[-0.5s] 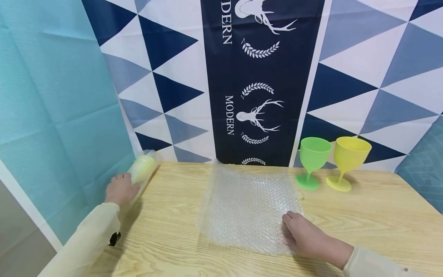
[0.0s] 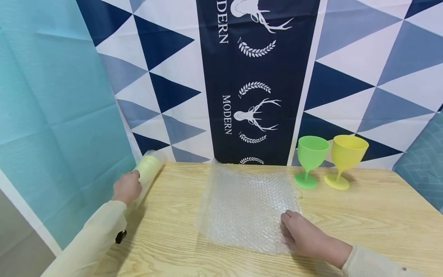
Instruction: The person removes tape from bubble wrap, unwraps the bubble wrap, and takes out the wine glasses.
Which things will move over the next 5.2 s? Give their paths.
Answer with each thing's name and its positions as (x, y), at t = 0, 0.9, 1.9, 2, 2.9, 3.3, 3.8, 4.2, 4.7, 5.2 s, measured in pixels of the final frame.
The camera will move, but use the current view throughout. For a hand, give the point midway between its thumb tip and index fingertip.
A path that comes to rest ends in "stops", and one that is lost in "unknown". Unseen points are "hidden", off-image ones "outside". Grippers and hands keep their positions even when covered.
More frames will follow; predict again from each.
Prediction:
yellow plastic wine glass: (146, 170) (149, 171) (161, 171) (162, 171) (173, 171) (178, 171) (185, 172) (189, 172) (193, 173) (199, 173)
clear bubble wrap sheet: (144, 179) (145, 181) (159, 182) (160, 182) (171, 183) (175, 183) (181, 184) (185, 185) (189, 186) (193, 184)
left hand: (145, 181) (142, 177) (160, 180) (162, 179) (170, 177) (176, 175) (180, 175) (185, 176) (194, 184) (196, 180)

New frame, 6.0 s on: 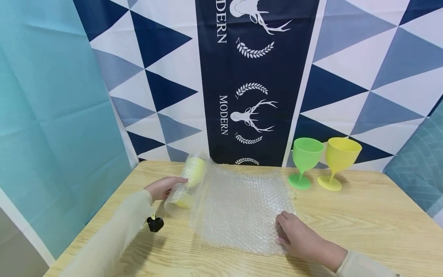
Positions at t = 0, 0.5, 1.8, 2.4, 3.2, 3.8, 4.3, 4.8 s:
yellow plastic wine glass: (186, 172) (176, 172) (227, 180) (242, 193) (247, 194) (247, 195) (245, 196) (243, 199)
clear bubble wrap sheet: (182, 184) (172, 184) (226, 196) (242, 207) (247, 210) stops
right hand: (285, 236) (285, 237) (284, 236) (285, 236) (284, 237) (284, 237) (279, 223) (254, 189)

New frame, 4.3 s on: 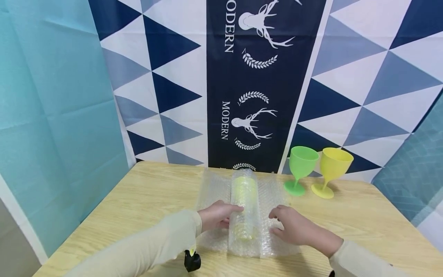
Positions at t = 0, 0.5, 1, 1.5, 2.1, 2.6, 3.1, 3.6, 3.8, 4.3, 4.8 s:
clear bubble wrap sheet: (245, 214) (245, 215) (246, 216) (245, 217) (245, 217) (245, 216) (246, 216) (247, 215) (251, 214) (257, 216) (257, 215)
right hand: (277, 225) (253, 192) (242, 188) (243, 185) (245, 182) (248, 178) (255, 175) (264, 174) (273, 178) (296, 193) (294, 198)

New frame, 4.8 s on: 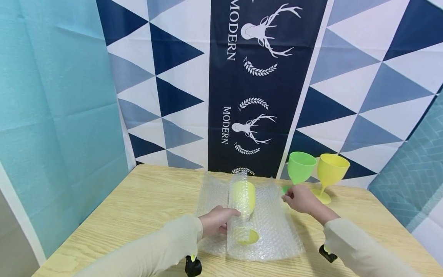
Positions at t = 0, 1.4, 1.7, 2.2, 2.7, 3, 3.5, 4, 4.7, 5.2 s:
yellow plastic wine glass: (244, 202) (244, 202) (246, 201) (255, 203) (260, 203) (250, 202) stops
clear bubble wrap sheet: (257, 218) (252, 218) (252, 218) (248, 219) (250, 217) (250, 217) (247, 218) stops
left hand: (243, 213) (239, 214) (240, 214) (241, 209) (258, 209) (256, 225) (241, 236) (233, 237) (219, 235) (218, 235)
right hand: (292, 201) (276, 238) (281, 240) (282, 241) (281, 241) (281, 241) (281, 241) (281, 241) (281, 241) (285, 232)

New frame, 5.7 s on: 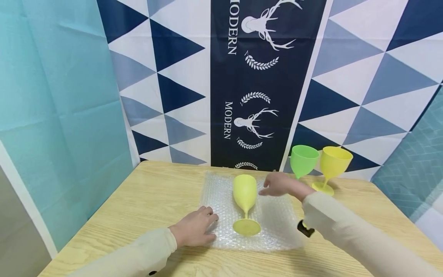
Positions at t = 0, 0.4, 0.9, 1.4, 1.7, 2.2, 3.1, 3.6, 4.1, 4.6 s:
yellow plastic wine glass: (245, 198) (243, 197) (240, 197) (240, 197) (240, 197) (242, 197) (249, 196) (261, 196) (284, 195) (320, 186)
right hand: (271, 194) (259, 179) (254, 177) (248, 179) (246, 181) (249, 181) (257, 177) (269, 182) (295, 178) (333, 165)

